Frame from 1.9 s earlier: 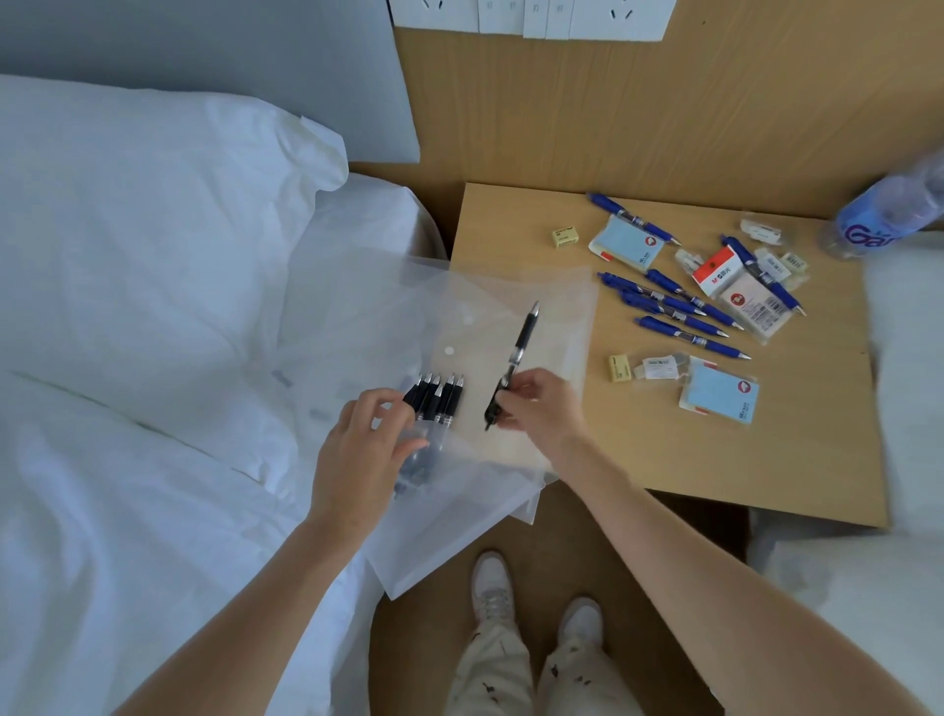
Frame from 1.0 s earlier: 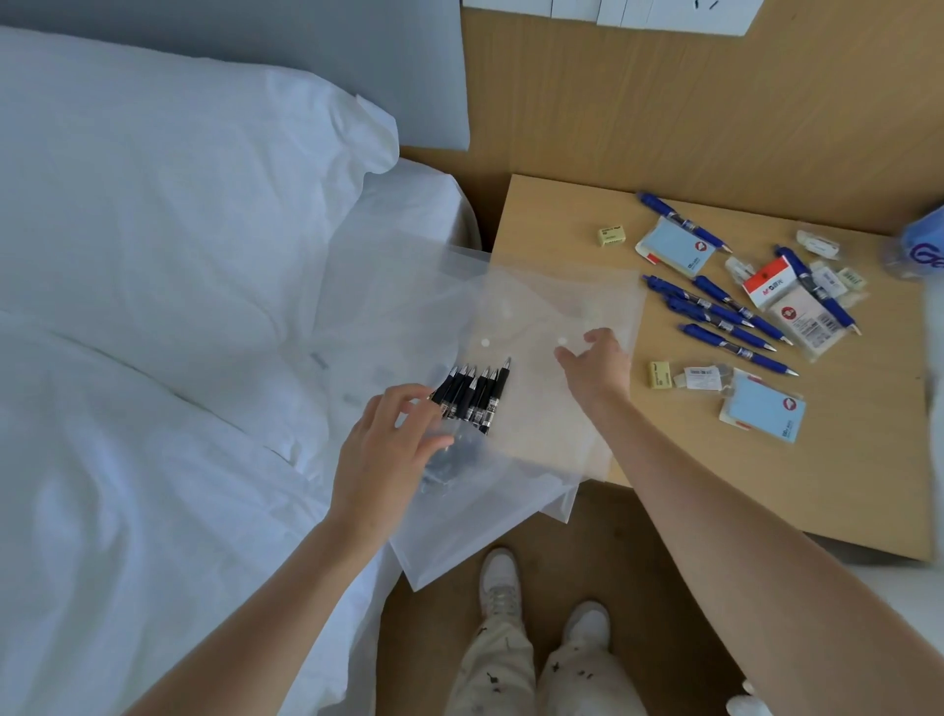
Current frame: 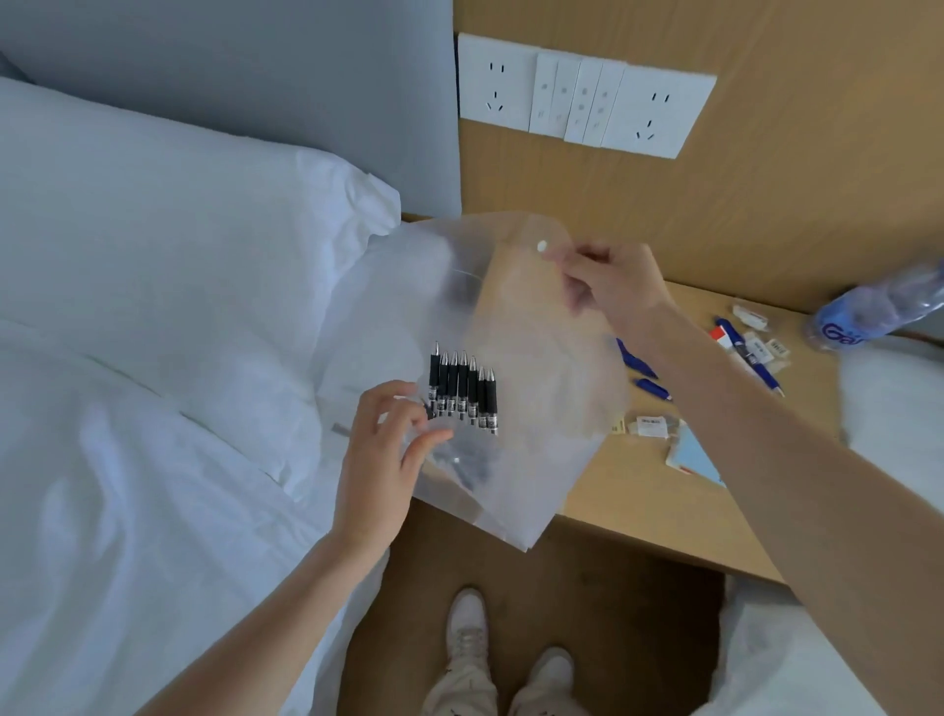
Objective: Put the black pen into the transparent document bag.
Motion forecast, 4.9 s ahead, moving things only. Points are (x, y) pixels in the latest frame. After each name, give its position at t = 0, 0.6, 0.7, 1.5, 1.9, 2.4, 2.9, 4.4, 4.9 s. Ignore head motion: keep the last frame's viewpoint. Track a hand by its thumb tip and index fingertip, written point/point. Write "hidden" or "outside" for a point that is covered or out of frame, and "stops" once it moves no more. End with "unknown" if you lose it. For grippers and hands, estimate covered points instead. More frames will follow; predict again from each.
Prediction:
transparent document bag: (472, 384) (489, 395) (492, 393) (559, 366) (561, 366) (532, 382) stops
bunch of black pens: (459, 406) (458, 413) (464, 407) (505, 360) (515, 362) (501, 369) (507, 371) (504, 389) (504, 392)
left hand: (439, 427)/(423, 432) (461, 406)/(445, 403) (466, 398)/(450, 396) (564, 355)/(559, 308) (557, 393)/(550, 351) (538, 391)/(542, 357) (523, 398)/(531, 359) (460, 335)/(457, 307) (470, 290)/(469, 273)
right hand: (558, 255)/(554, 270) (579, 292)/(574, 295) (591, 305)/(585, 304) (654, 330)/(649, 310) (633, 311)/(629, 298) (593, 378)/(573, 352) (560, 395)/(564, 353) (621, 417)/(634, 404) (619, 441)/(621, 448)

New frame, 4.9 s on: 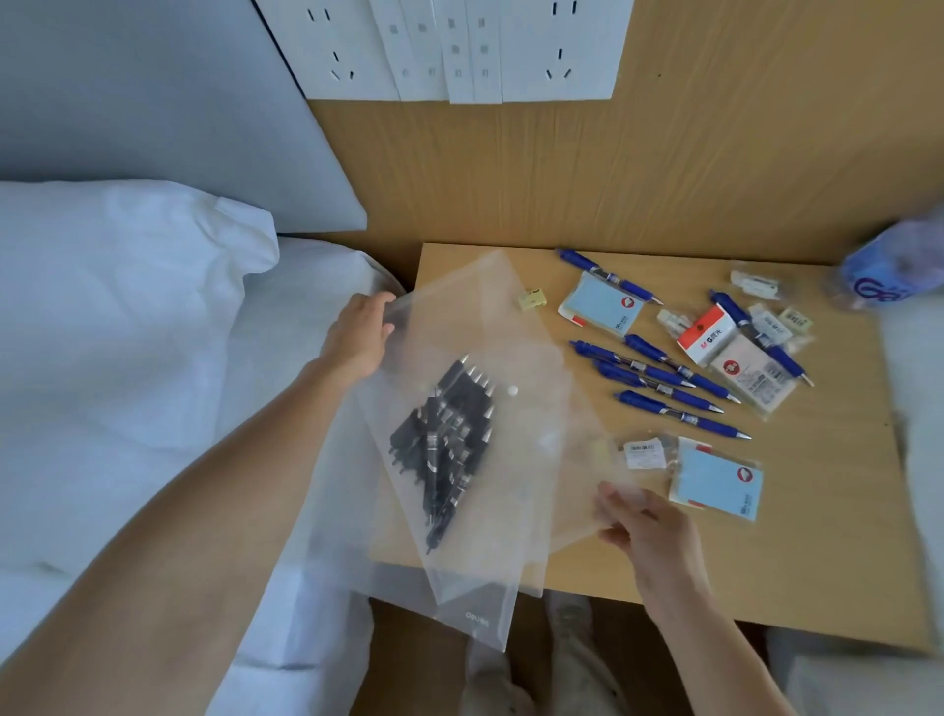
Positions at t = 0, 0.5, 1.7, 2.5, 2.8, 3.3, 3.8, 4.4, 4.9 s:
transparent document bag: (479, 428) (520, 330) (504, 316) (554, 137) (567, 137) (544, 176) (521, 199) (530, 173) (527, 205)
bunch of black pens: (447, 443) (493, 381) (505, 352) (548, 208) (560, 198) (539, 224) (516, 254) (528, 222) (525, 248)
left hand: (389, 317)/(388, 293) (337, 318)/(343, 320) (340, 352)/(350, 349) (388, 193)/(394, 190) (402, 183)/(409, 178) (403, 216)/(408, 210) (383, 245)/(390, 245) (392, 210)/(399, 206) (391, 234)/(400, 234)
right hand: (600, 489)/(604, 495) (693, 324)/(689, 341) (664, 302)/(668, 282) (711, 181)/(713, 165) (712, 177)/(714, 166) (682, 210)/(680, 197) (659, 239)/(658, 222) (667, 207)/(666, 193) (664, 242)/(657, 229)

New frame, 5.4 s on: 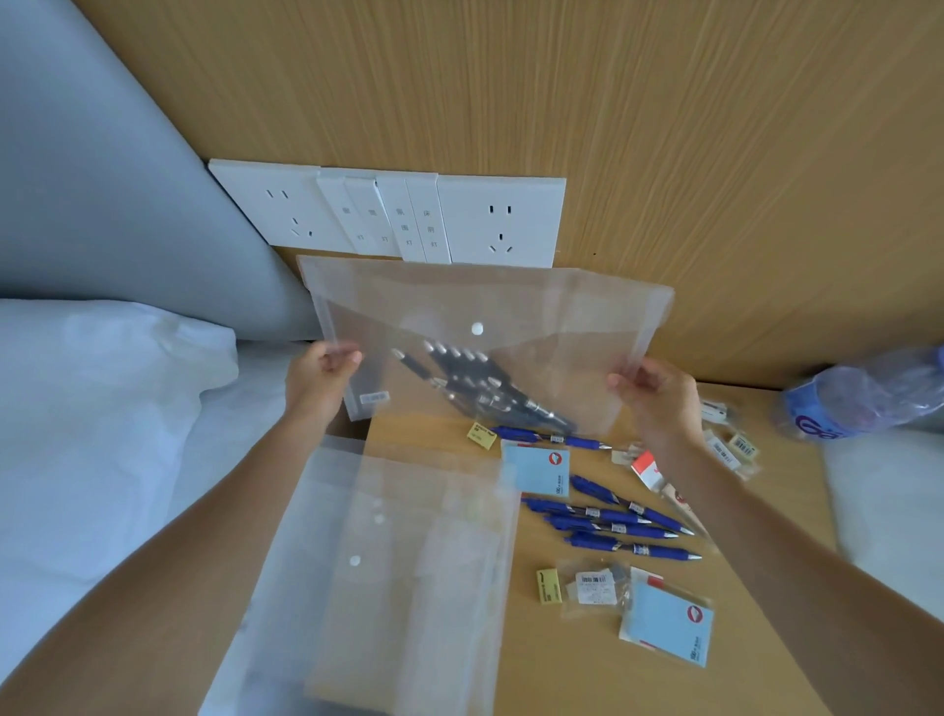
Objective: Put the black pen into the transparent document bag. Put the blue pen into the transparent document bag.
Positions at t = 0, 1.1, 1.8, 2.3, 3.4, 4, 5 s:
bunch of black pens: (484, 388) (470, 369) stops
transparent document bag: (358, 588) (358, 588) (370, 590) (388, 582) (414, 578) (414, 581) (430, 587)
left hand: (358, 352)/(355, 347) (310, 398)/(291, 366) (326, 633)/(265, 582) (347, 660)/(315, 588) (397, 644)/(380, 564) (395, 644)/(376, 565) (453, 608)/(470, 548)
right hand: (611, 373)/(610, 359) (602, 392)/(613, 368) (359, 584)/(356, 518) (389, 571)/(386, 509) (426, 550)/(420, 550) (432, 531)/(425, 532) (531, 551)/(517, 544)

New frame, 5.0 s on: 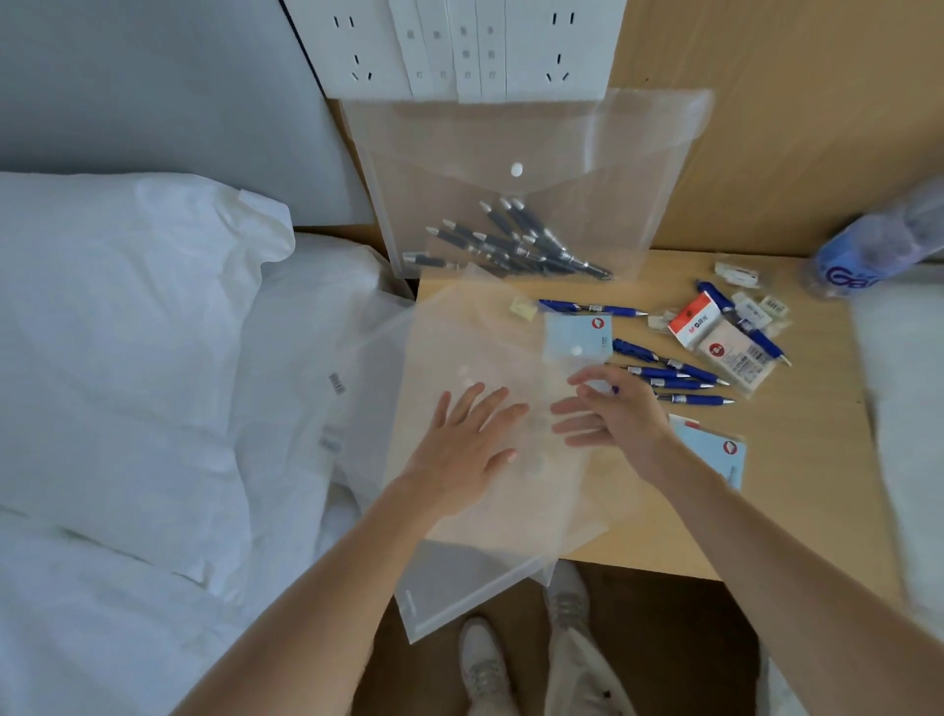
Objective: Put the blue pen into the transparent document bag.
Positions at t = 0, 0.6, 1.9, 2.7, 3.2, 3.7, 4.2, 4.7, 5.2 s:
transparent document bag: (479, 450) (505, 477) (502, 391) (508, 398) (497, 398) (496, 398) (501, 396) (499, 403) (510, 386)
blue pen: (684, 399) (684, 399) (667, 396) (717, 367) (611, 380) (570, 374) (585, 374) (532, 361) (476, 347)
left hand: (511, 441)/(523, 393) (551, 467)/(541, 441) (492, 408)/(484, 370) (511, 426)/(513, 384) (519, 416)/(520, 372) (513, 426)/(518, 379) (495, 431)/(501, 389) (494, 440)/(500, 396) (513, 418)/(519, 375)
right hand: (580, 389)/(567, 384) (621, 423)/(610, 416) (697, 403)/(689, 403) (735, 360)/(726, 360) (624, 339)/(612, 347) (577, 333)/(568, 341) (596, 346)/(586, 356) (581, 392)/(567, 397) (692, 377)/(691, 396)

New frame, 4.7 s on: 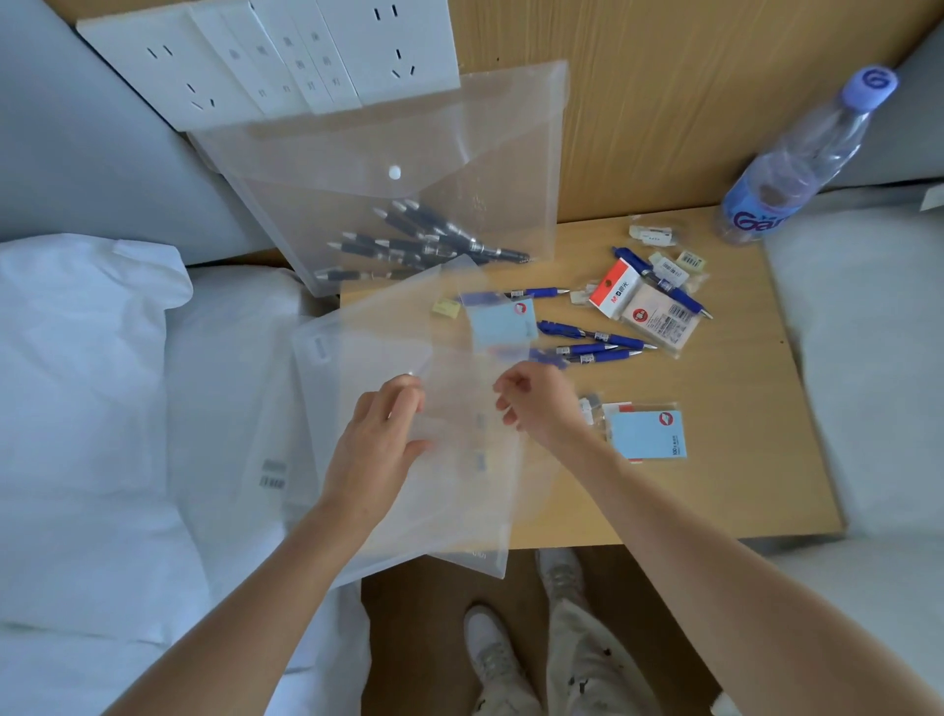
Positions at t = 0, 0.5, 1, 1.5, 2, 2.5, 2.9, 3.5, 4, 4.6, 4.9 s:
transparent document bag: (417, 416) (424, 399) (421, 403) (425, 418) (417, 421) (424, 425) (426, 418) (425, 421) (418, 435) stops
blue pen: (453, 363) (393, 360) (389, 361) (381, 383) (377, 388) (377, 395) (380, 391) (380, 389) (377, 399) (372, 408) (371, 405)
blue pen: (587, 357) (588, 357) (589, 359) (624, 325) (473, 408) (420, 383) (429, 371) (424, 374) (421, 385) (412, 393) (410, 390)
blue pen: (571, 350) (571, 350) (571, 350) (571, 350) (571, 350) (571, 350) (566, 351) (607, 336) (508, 390) (466, 398) (428, 400)
left hand: (427, 450)/(418, 408) (444, 424)/(434, 383) (444, 424)/(435, 379) (437, 452)/(427, 413) (436, 459)/(427, 415) (439, 469)/(432, 421) (447, 459)/(440, 409) (441, 452)/(433, 404) (446, 465)/(433, 419) (447, 468)/(429, 426) (441, 460)/(424, 419)
right hand: (509, 384)/(496, 392) (620, 348)/(621, 367) (608, 352)/(601, 358) (645, 298)/(637, 299) (482, 385)/(480, 384) (578, 368)/(559, 355) (597, 340)/(592, 362) (638, 307)/(637, 314) (506, 351)/(499, 347) (478, 364)/(468, 351) (480, 387)/(475, 369)

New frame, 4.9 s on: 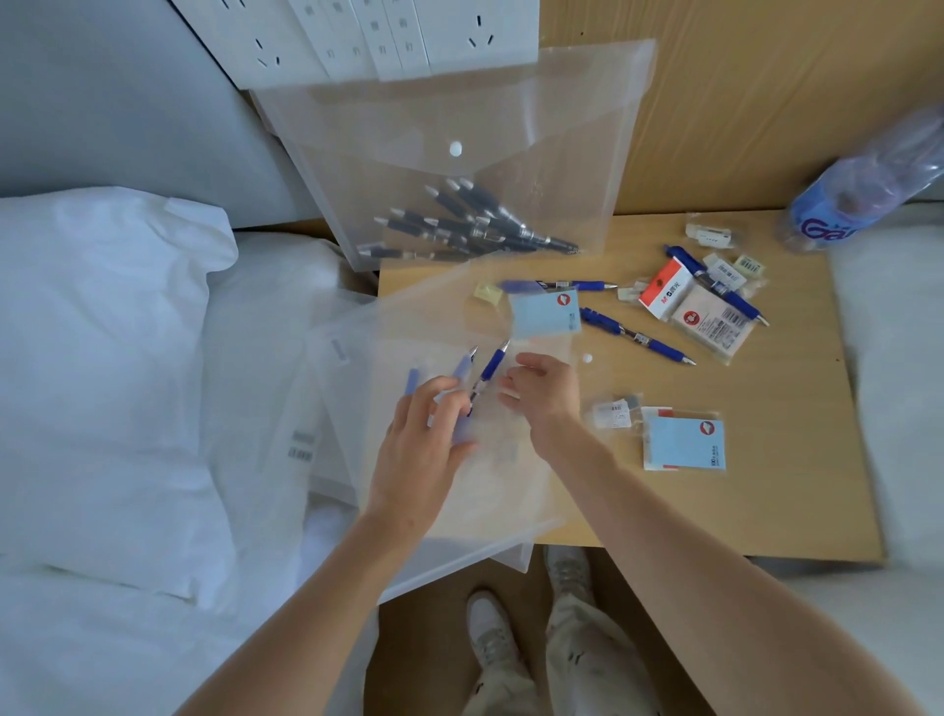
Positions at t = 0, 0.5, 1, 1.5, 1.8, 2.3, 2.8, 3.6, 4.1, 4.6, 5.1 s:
transparent document bag: (453, 424) (470, 408) (470, 410) (468, 411) (466, 417) (460, 414) (444, 401) (442, 401) (512, 397) (556, 394) (571, 379)
blue pen: (411, 387) (427, 369) (429, 367) (427, 372) (427, 373) (419, 371) (408, 368) (390, 363) (477, 351) hidden hidden
blue pen: (457, 376) (475, 358) (476, 357) (475, 360) (474, 362) (470, 359) (436, 348) (434, 340) (526, 337) (579, 331) (586, 314)
blue pen: (479, 388) (496, 361) (502, 357) (502, 360) (500, 364) (488, 358) (452, 340) (451, 328) (555, 329) (620, 326) (633, 305)
blue pen: (637, 337) (637, 337) (632, 335) (690, 302) (560, 361) (487, 377) (458, 360) (454, 353) (548, 346) (599, 346) (609, 331)
blue pen: (558, 285) (558, 285) (558, 285) (558, 285) (558, 285) (558, 285) (554, 285) (609, 227) (553, 388) (596, 365) (606, 349)
left hand: (476, 448)/(465, 406) (488, 427)/(484, 386) (490, 431)/(484, 387) (489, 441)/(486, 397) (493, 442)/(486, 395) (482, 434)/(470, 386) (456, 413)/(438, 367) (472, 411)/(449, 363) (546, 405)/(529, 359) (582, 411)/(580, 358) (592, 391)/(590, 336)
right hand: (519, 378)/(513, 359) (624, 341)/(622, 344) (632, 333)/(625, 342) (680, 306)/(672, 303) (559, 355)/(549, 367) (573, 309)/(549, 334) (599, 268)/(590, 276) (643, 209)/(659, 217) (560, 360)/(564, 353) (739, 318)/(729, 296) (762, 327)/(749, 307)

